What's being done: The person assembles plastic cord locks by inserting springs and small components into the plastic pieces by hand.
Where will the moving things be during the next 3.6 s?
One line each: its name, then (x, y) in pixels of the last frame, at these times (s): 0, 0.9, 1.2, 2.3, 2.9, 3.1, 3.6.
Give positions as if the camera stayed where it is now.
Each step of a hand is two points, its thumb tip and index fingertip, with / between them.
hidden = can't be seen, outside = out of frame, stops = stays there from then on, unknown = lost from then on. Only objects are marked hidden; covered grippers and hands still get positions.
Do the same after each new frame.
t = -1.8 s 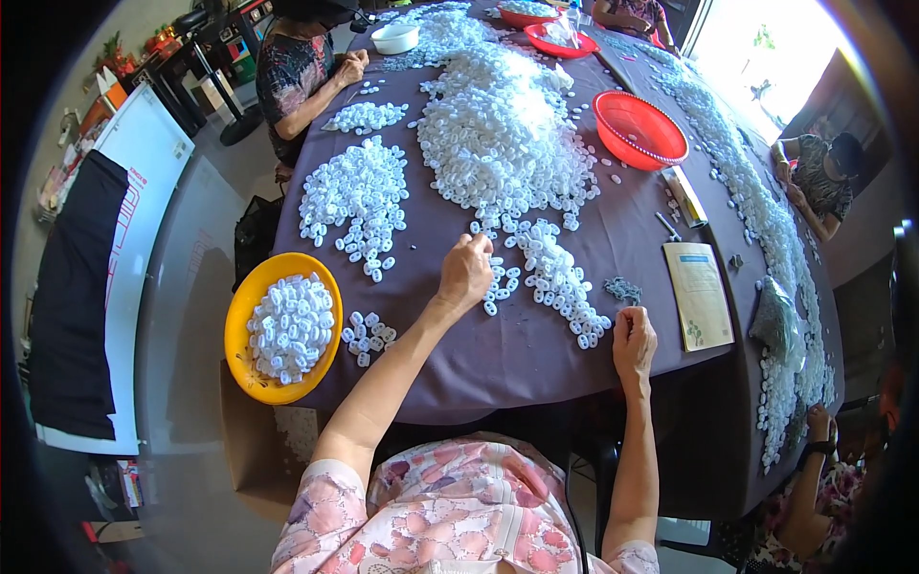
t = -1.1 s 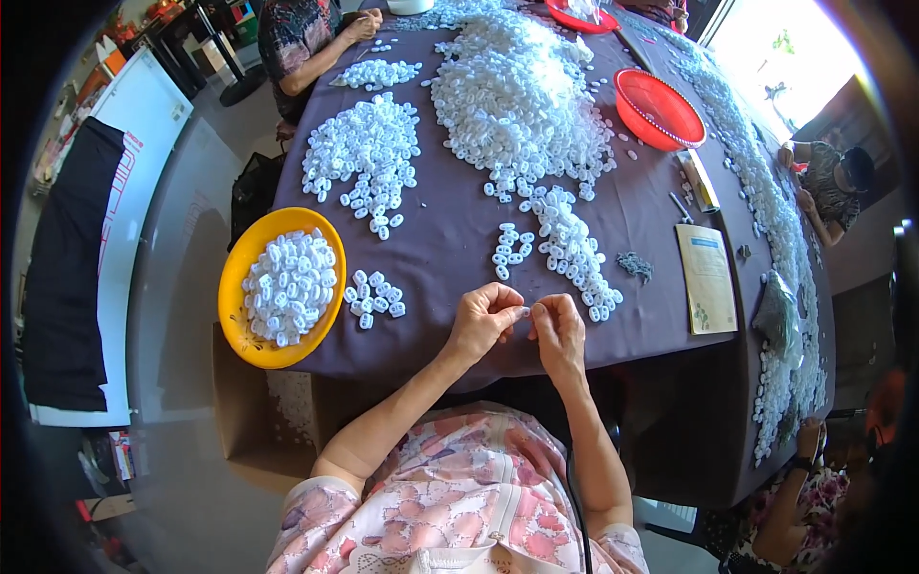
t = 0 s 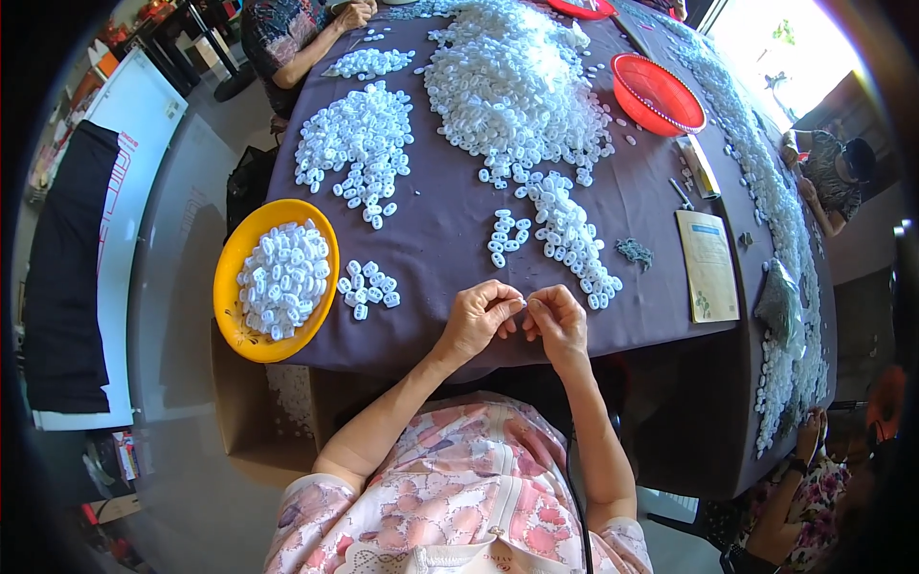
small white cord lock insert: (523, 303) (522, 307) (521, 309) (499, 287) (517, 289) stops
white oval cord lock shell: (498, 260) (498, 260) (498, 260) hidden (534, 280) stops
left hand: (519, 301)/(520, 303) (519, 301)/(521, 304) (518, 301)/(522, 305) (493, 281)/(497, 281) (513, 284)/(514, 289) stops
right hand: (530, 300)/(531, 303) (531, 305)/(530, 299) (531, 306)/(532, 300) (499, 260)/(510, 257) (537, 283)/(537, 273) stops

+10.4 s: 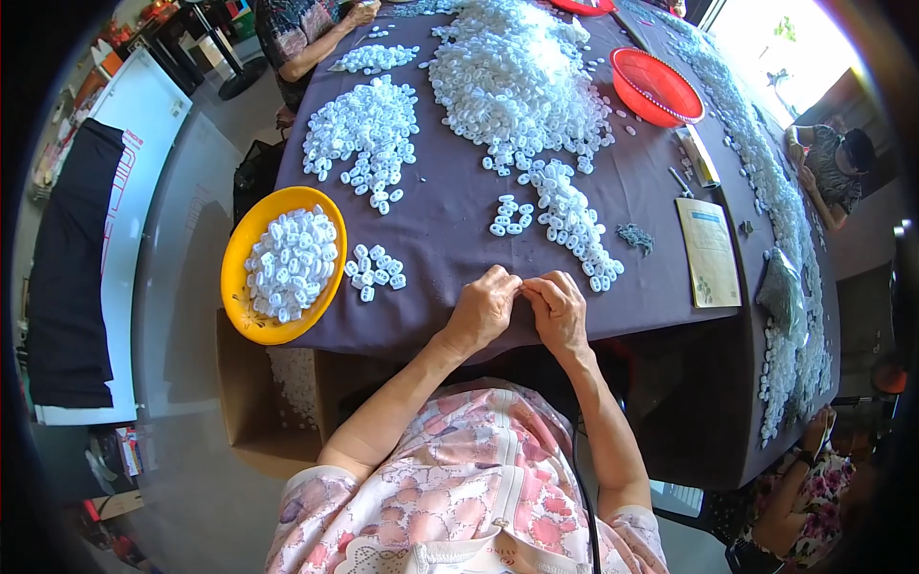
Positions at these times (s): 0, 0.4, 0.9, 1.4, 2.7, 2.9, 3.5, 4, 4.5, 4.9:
right hand: (527, 290)/(529, 285) (527, 290)/(529, 285) (528, 291)/(528, 285) (531, 290)/(527, 277) stops

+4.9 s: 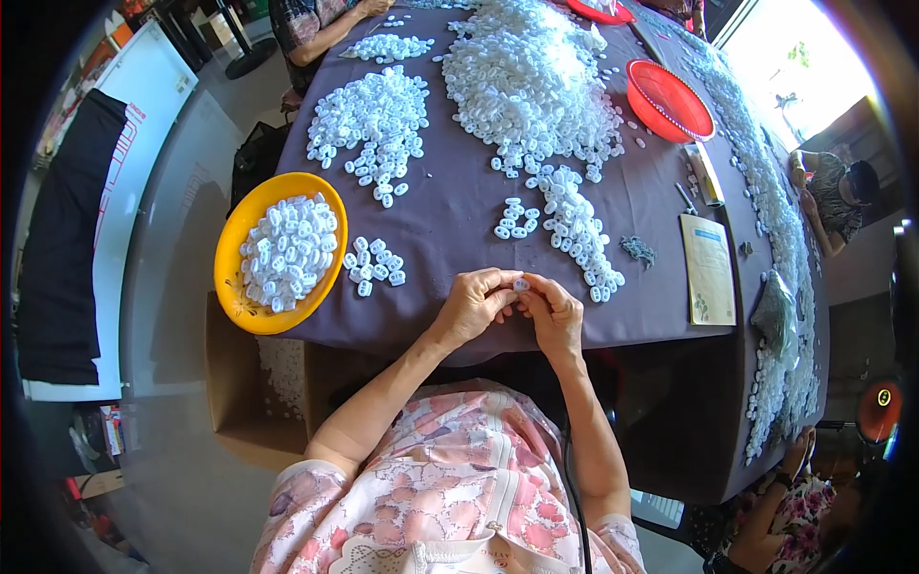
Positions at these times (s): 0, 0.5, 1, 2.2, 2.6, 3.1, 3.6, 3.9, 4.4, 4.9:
white oval cord lock shell: (521, 286) (521, 284) (520, 288) (420, 267) stops
left hand: (516, 292)/(526, 280) (516, 283)/(522, 280) (516, 282)/(521, 280) (468, 282)/(467, 278) (506, 294)/(505, 292) (507, 298)/(507, 294) (507, 296)/(506, 294) (508, 282)/(506, 281) (512, 179)/(511, 174) (504, 185)/(501, 179)
right hand: (526, 292)/(524, 278) (524, 293)/(527, 273) (524, 295)/(530, 271) (649, 269)/(650, 268) (641, 269)/(640, 267) (643, 267)/(644, 264) (634, 272)/(638, 269) (638, 276)/(640, 277) stops

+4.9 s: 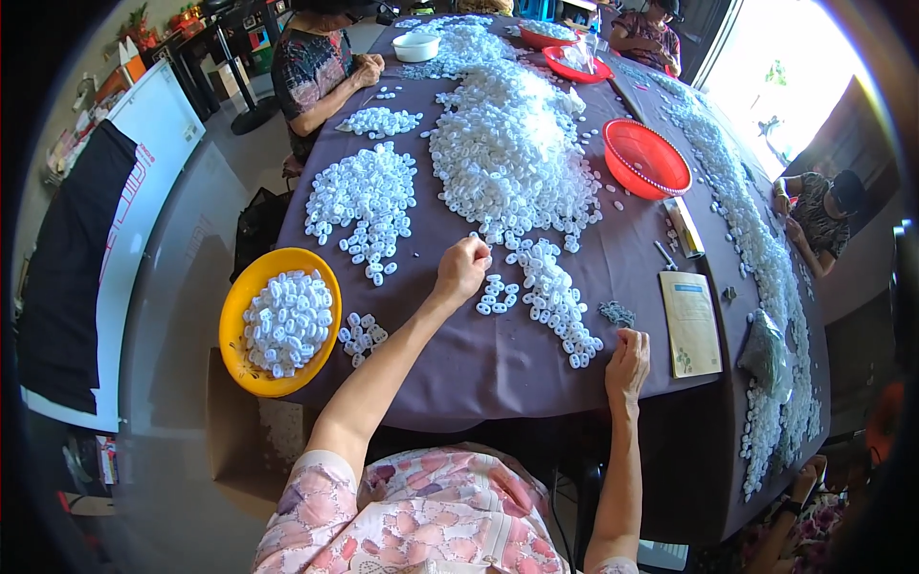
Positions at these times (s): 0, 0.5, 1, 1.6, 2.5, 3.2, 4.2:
left hand: (489, 260)/(486, 254) (498, 342)/(503, 336) (501, 344)/(506, 339) (499, 347)/(504, 344) stops
right hand: (623, 339)/(624, 335) (524, 350)/(522, 348) (514, 349)/(512, 347) (513, 354)/(514, 347) stops

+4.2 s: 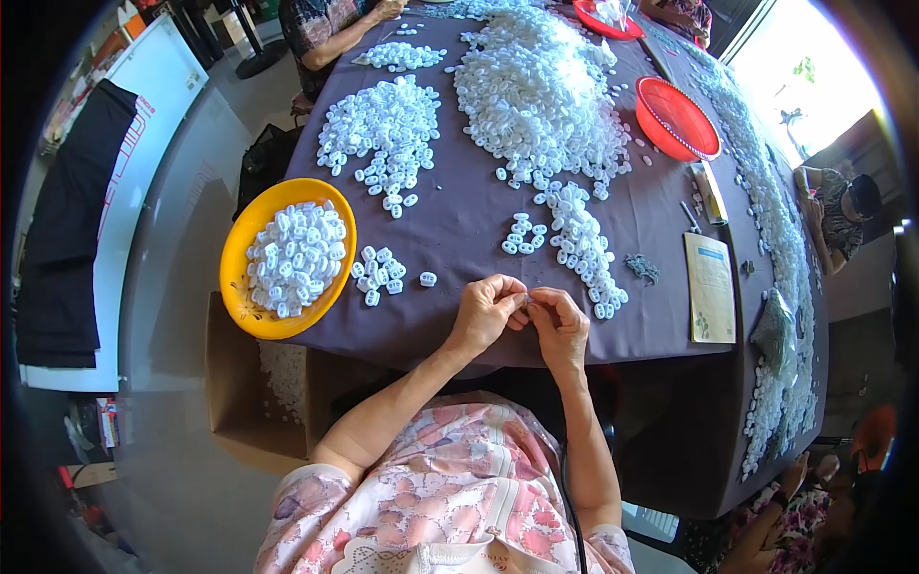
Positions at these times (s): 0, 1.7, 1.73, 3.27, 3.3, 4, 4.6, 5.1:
white oval cord lock shell: (526, 248) (538, 265) (536, 268) (535, 283) (535, 283) (530, 285) (525, 290) (527, 299)
right hand: (535, 303)/(536, 297) (536, 266)/(534, 260) (536, 270)/(533, 261) (540, 288)/(539, 278) (540, 288)/(540, 278) (536, 291)/(536, 281) (531, 297)/(530, 289) (535, 308)/(536, 296)

